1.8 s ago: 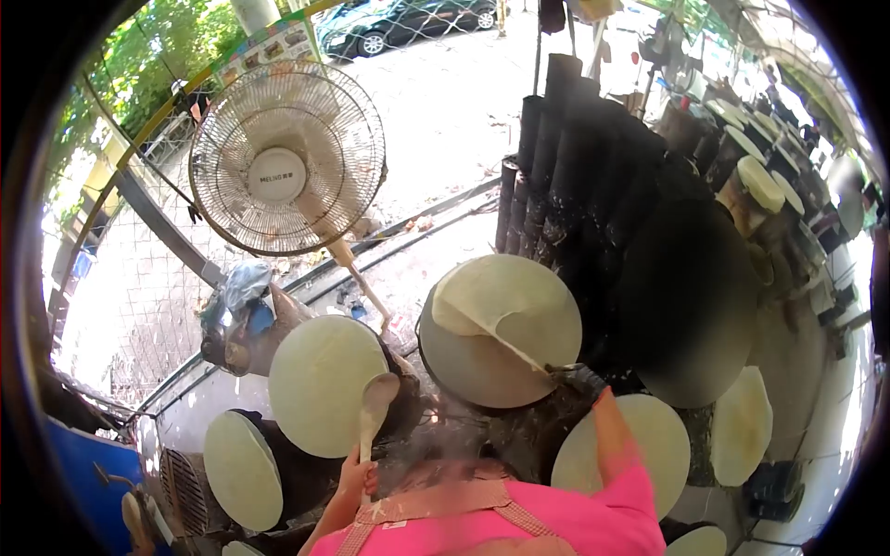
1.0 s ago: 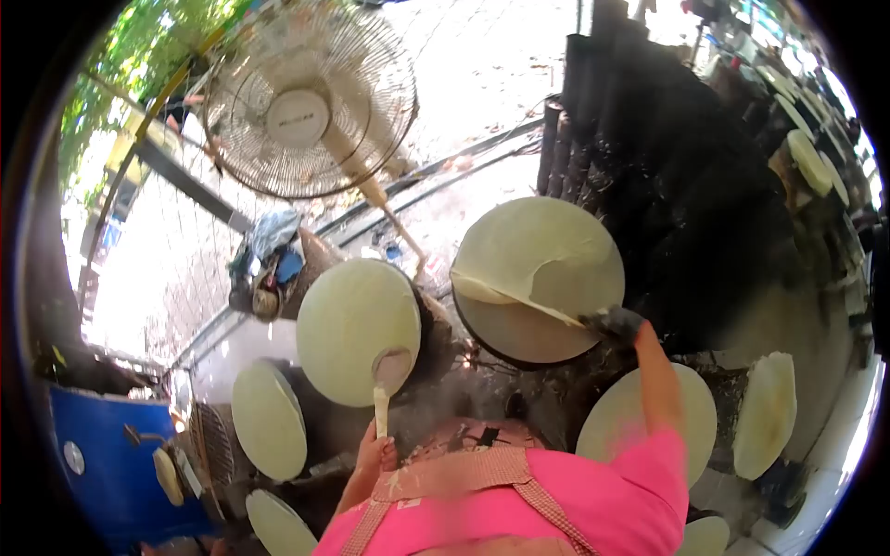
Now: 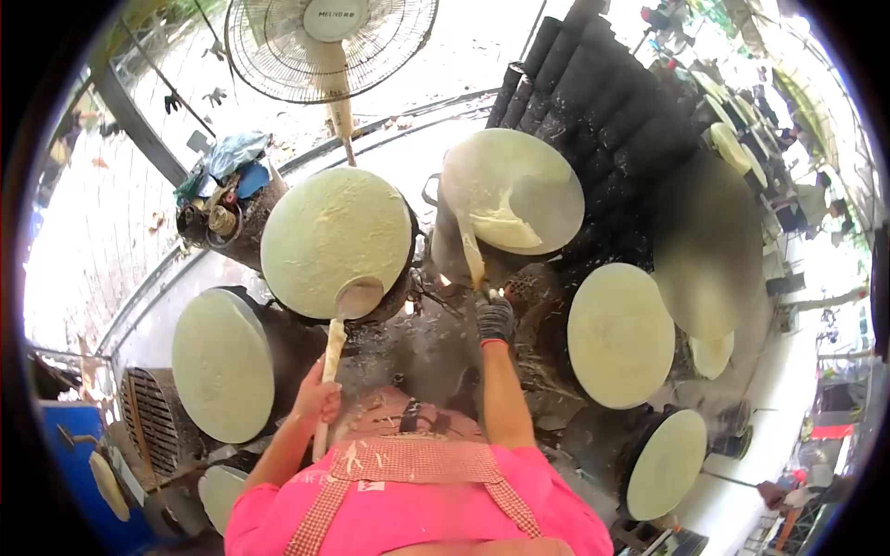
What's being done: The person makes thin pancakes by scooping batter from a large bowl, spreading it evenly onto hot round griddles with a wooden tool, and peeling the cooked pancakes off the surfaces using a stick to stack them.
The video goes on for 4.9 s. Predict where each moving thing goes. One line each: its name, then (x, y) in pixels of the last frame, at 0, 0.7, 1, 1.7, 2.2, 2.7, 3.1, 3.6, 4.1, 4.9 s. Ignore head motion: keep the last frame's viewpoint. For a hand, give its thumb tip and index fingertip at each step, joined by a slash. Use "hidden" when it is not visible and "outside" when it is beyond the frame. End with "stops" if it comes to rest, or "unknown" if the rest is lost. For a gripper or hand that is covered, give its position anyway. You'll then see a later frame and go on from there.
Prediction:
long-handled ladle: (337, 338) (348, 338) (374, 322) (386, 302) (360, 308) (384, 290) (454, 202) (426, 249) (331, 394) outside
long flat wooden spreader stick: (471, 250) (526, 237) (563, 227) (580, 186) (581, 220) (555, 206) (558, 230) (503, 236) (376, 247) (320, 424)
left hand: (337, 391)/(330, 354) (347, 390)/(342, 359) (367, 371)/(366, 340) (381, 350)/(379, 320) (356, 356)/(355, 331) (373, 316)/(386, 307) (454, 208)/(453, 218) (435, 268)/(434, 266) (338, 403)/(345, 404) outside
right hand: (487, 301)/(493, 304) (525, 292)/(528, 291) (558, 272)/(556, 280) (580, 222)/(580, 234) (563, 257)/(564, 256) (572, 232)/(575, 240) (576, 269)/(583, 278) (533, 315)/(539, 312) (431, 291)/(431, 288) (387, 420)/(400, 407)

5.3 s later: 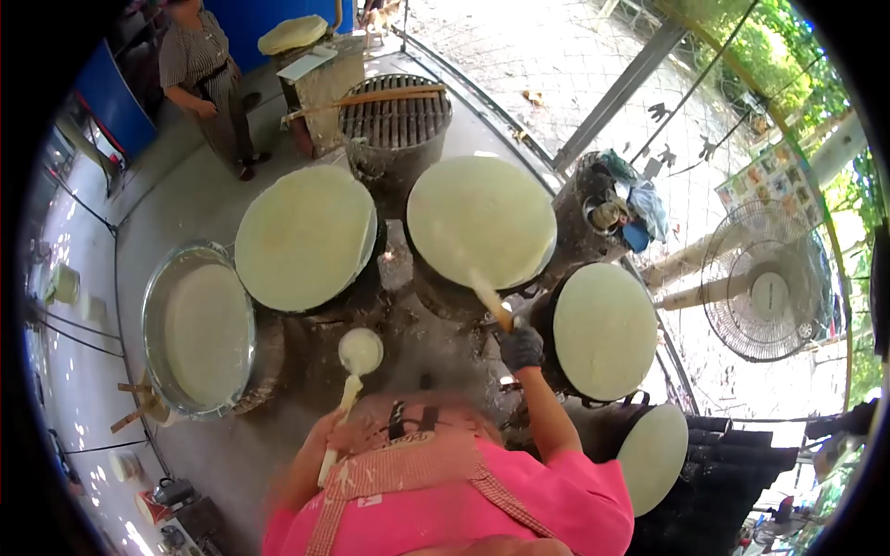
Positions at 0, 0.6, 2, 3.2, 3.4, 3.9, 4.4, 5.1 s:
long-handled ladle: (350, 391) (322, 428) (229, 372) (192, 397) (193, 391) (113, 370) (114, 386) (219, 306)
long flat wooden spreader stick: (477, 282) (383, 198) (291, 2) (192, 353) (199, 359) (178, 333) (203, 342) (338, 296)
thin round pancake: (306, 238) (306, 238) (300, 50) (128, 87) stops
left hand: (344, 410)/(356, 406) (327, 442)/(334, 440) (229, 390)/(232, 399) (189, 382)/(192, 377) (192, 378)/(196, 373) (113, 373)/(117, 369) (115, 393)/(118, 388) (217, 313)/(221, 317)
right hand: (503, 329)/(515, 332) (410, 270)/(425, 269) (365, 9)/(375, 8) (199, 315)/(204, 312) (208, 333)/(215, 326) (218, 334)/(224, 326) (233, 347)/(239, 345) (415, 344)/(426, 339)

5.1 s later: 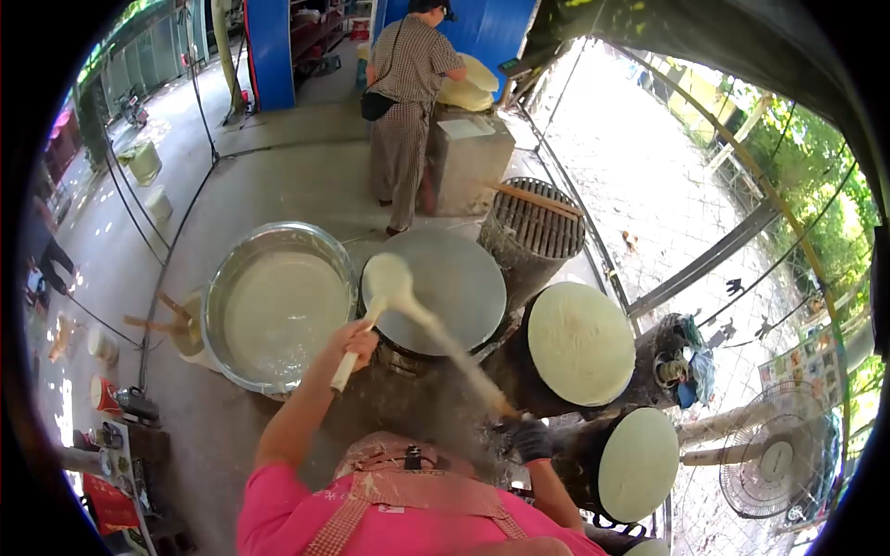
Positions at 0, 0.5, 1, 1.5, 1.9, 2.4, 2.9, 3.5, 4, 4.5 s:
long-handled ladle: (371, 314) (425, 256) (383, 264) (337, 314) (346, 313) (329, 349) (318, 379) (307, 400) (306, 409) (285, 418)
long flat wooden spreader stick: (459, 357) (493, 309) (452, 278) (490, 284) (460, 279) (444, 289) (462, 261) (428, 291) (435, 312) (469, 342)
left hand: (366, 319)/(368, 324) (414, 280)/(419, 258) (369, 297)/(371, 267) (322, 347)/(323, 319) (336, 349)/(332, 321) (334, 386)/(320, 358) (330, 412)/(312, 389) (322, 436)/(304, 417) (328, 442)/(306, 425) (303, 459)/(284, 436)
right hand: (509, 423)/(518, 422) (509, 359)/(505, 353) (467, 321)/(472, 321) (485, 326)/(481, 322) (481, 318)/(478, 316) (489, 319)/(483, 321) (493, 286)/(487, 284) (481, 298)/(478, 299) (499, 303)/(503, 304) (539, 337)/(542, 342)

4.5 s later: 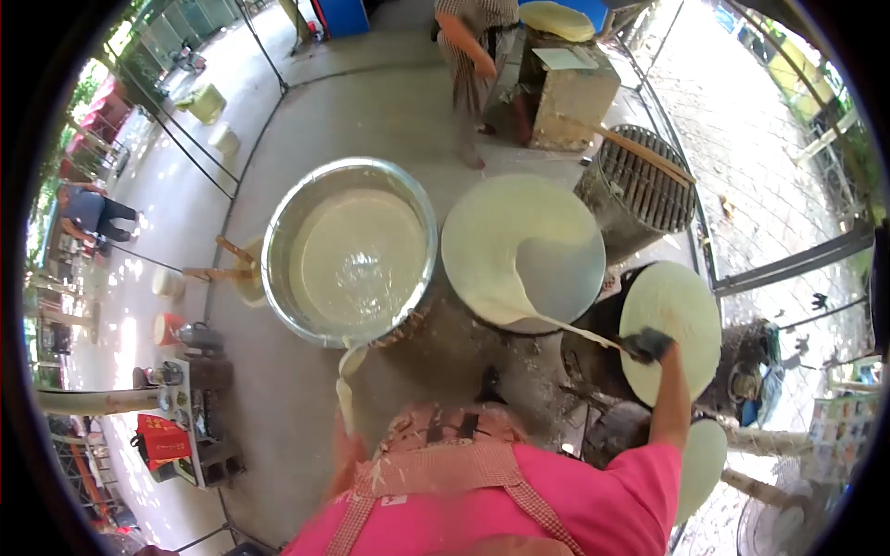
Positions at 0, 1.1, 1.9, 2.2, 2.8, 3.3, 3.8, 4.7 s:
long-handled ladle: (343, 389) (319, 417) (394, 403) (393, 407) (352, 405) (373, 362) (479, 307) (462, 429)
long flat wooden spreader stick: (556, 322) (540, 308) (536, 315) (601, 247) (513, 280) (558, 299) (537, 334) (620, 432)
left hand: (357, 434)/(340, 407) (315, 447)/(316, 459) (386, 425)/(388, 422) (388, 441)/(394, 428) (350, 425)/(344, 433) (365, 379)/(360, 389) (489, 322)/(480, 315) (441, 448)/(455, 438)
right hand: (633, 333)/(635, 339) (531, 371)/(535, 373) (548, 380)/(554, 375) (610, 277)/(615, 284) (527, 357)/(529, 354) (586, 345)/(588, 342) (553, 380)/(564, 388) (597, 481)/(598, 482)

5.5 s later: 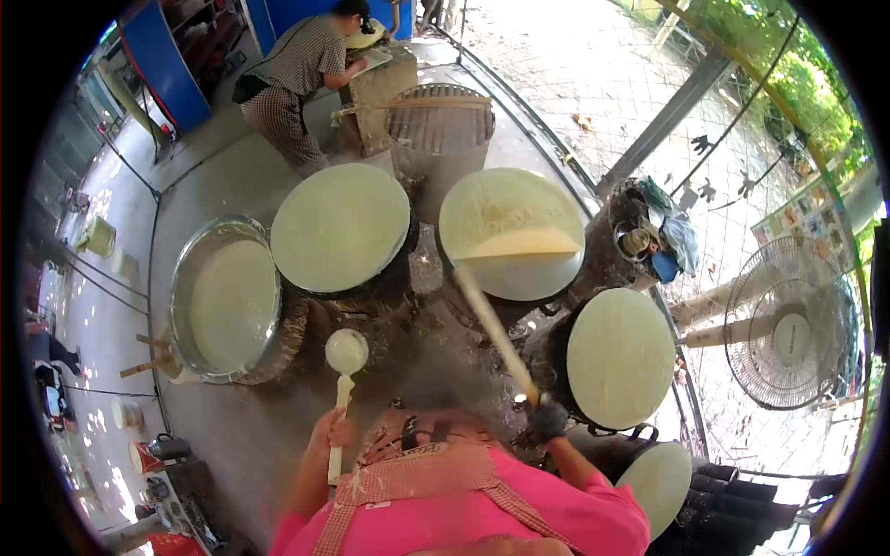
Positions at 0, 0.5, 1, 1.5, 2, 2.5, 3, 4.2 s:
long-handled ladle: (343, 393) (359, 407) (316, 400) (273, 371) (270, 322) (267, 291) (201, 324) (59, 309)
long flat wooden spreader stick: (494, 331) (420, 276) (447, 143) (445, 24) (421, 2) (500, 85) (283, 181) (121, 233)
thin round pancake with browned center: (512, 222) (509, 234) (516, 218) (533, 121) (433, 86) (361, 25) stops
left hand: (340, 407)/(350, 403) (351, 424)/(358, 423) (312, 411)/(308, 422) (275, 385)/(273, 396) (270, 338)/(273, 328) (264, 306)/(265, 313) (209, 337)/(207, 328) (62, 316)/(64, 305)
right hand: (526, 401)/(539, 402) (479, 292)/(484, 274) (532, 176)/(535, 180) (522, 34)/(526, 34) outside (493, 120)/(502, 132) (332, 189)/(338, 187) (168, 256)/(172, 246)

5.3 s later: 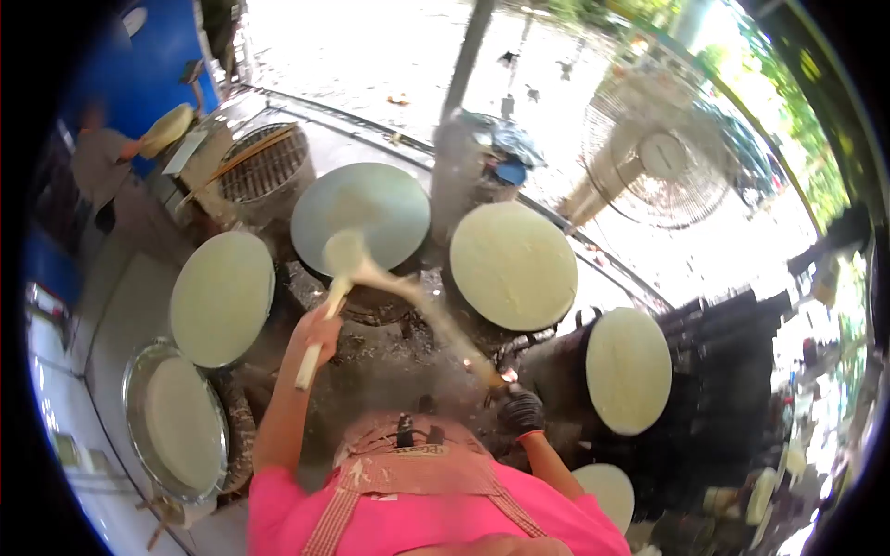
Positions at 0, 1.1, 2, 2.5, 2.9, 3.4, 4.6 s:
long-handled ladle: (335, 295) (286, 226) (280, 267) (280, 299) (291, 330) (288, 342) (249, 398)
long flat wooden spreader stick: (448, 331) (373, 196) (363, 205) (355, 210) (347, 208) (348, 189) (328, 287)
left hand: (325, 303)/(336, 303) (283, 257)/(281, 230) (282, 299)/(273, 274) (294, 332)/(278, 311) (304, 360)/(288, 341) (303, 370)/(287, 353) (253, 429)/(251, 406)
right hand: (499, 397)/(507, 397) (399, 229)/(408, 235) (397, 246)/(395, 239) (408, 225)/(408, 223) (405, 209)/(403, 210) (396, 190)/(395, 196) (366, 337)/(371, 336)

